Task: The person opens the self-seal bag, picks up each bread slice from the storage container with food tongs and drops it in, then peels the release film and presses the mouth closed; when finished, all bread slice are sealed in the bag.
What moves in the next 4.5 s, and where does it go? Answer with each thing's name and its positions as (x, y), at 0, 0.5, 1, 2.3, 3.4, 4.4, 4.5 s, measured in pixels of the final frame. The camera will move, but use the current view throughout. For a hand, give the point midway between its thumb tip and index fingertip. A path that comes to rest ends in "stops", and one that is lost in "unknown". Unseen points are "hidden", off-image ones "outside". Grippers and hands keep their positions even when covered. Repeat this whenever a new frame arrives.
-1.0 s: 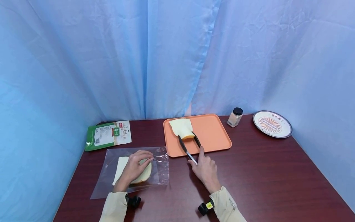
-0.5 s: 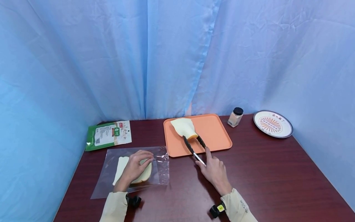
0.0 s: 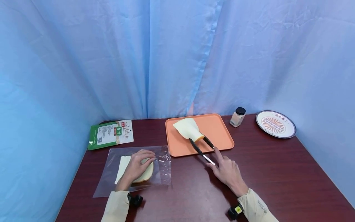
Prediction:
black-tipped metal food tongs: (209, 155) (219, 157) (227, 160) (220, 170) (210, 173) (199, 171) (197, 171)
white bread slice: (189, 129) (193, 133) (198, 137) (186, 157) (174, 167) (164, 168) (162, 168)
right hand: (213, 155) (221, 158) (231, 161) (225, 171) (215, 174) (204, 171) (203, 171)

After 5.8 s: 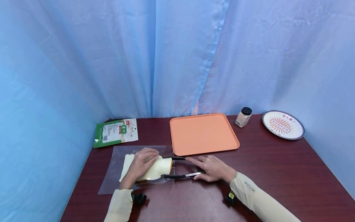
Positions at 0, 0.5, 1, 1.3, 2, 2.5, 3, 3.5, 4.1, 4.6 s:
black-tipped metal food tongs: (187, 168) (181, 167) (177, 166) (176, 165) (174, 164) (171, 163) (170, 163) stops
white bread slice: (155, 168) (151, 168) (149, 168) (147, 168) (144, 167) (142, 166) (141, 166) stops
right hand: (192, 168) (187, 167) (183, 165) (182, 165) (179, 164) (177, 162) (177, 162) stops

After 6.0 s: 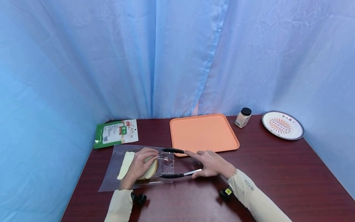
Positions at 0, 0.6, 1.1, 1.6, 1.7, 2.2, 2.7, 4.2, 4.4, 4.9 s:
black-tipped metal food tongs: (185, 163) (206, 163) (230, 162) (252, 163) (255, 162) (266, 160) (272, 159) (270, 161) (271, 163) (271, 163)
right hand: (190, 164) (212, 163) (235, 163) (257, 163) (259, 163) (269, 160) (276, 158) (270, 160) (270, 155) (252, 151)

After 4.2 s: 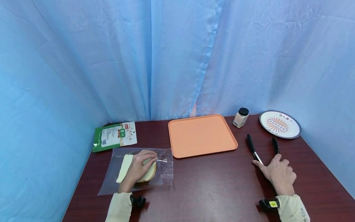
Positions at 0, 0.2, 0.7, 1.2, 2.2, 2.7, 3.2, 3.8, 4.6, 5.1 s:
left hand: (161, 158) (161, 157) (161, 157) (159, 153) (165, 140) (169, 146) stops
right hand: (268, 159) (268, 154) (250, 151) (223, 146) (181, 141) (176, 144) (173, 145) stops

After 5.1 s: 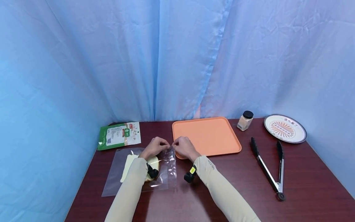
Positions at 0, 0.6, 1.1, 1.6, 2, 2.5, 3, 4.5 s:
right hand: (175, 145) (176, 146) (175, 146) (176, 146) (177, 145) (177, 145) (179, 145) (189, 149)

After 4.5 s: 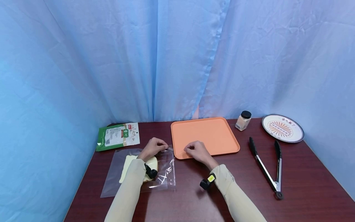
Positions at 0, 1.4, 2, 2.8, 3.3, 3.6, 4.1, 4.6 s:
thin clear release film strip: (174, 165) (179, 164) (184, 166) (191, 167) (195, 171) (198, 169) (210, 171) (213, 170)
right hand: (187, 149) (197, 153) (202, 155) (211, 158) (217, 159) (222, 160) (233, 162) (235, 159)

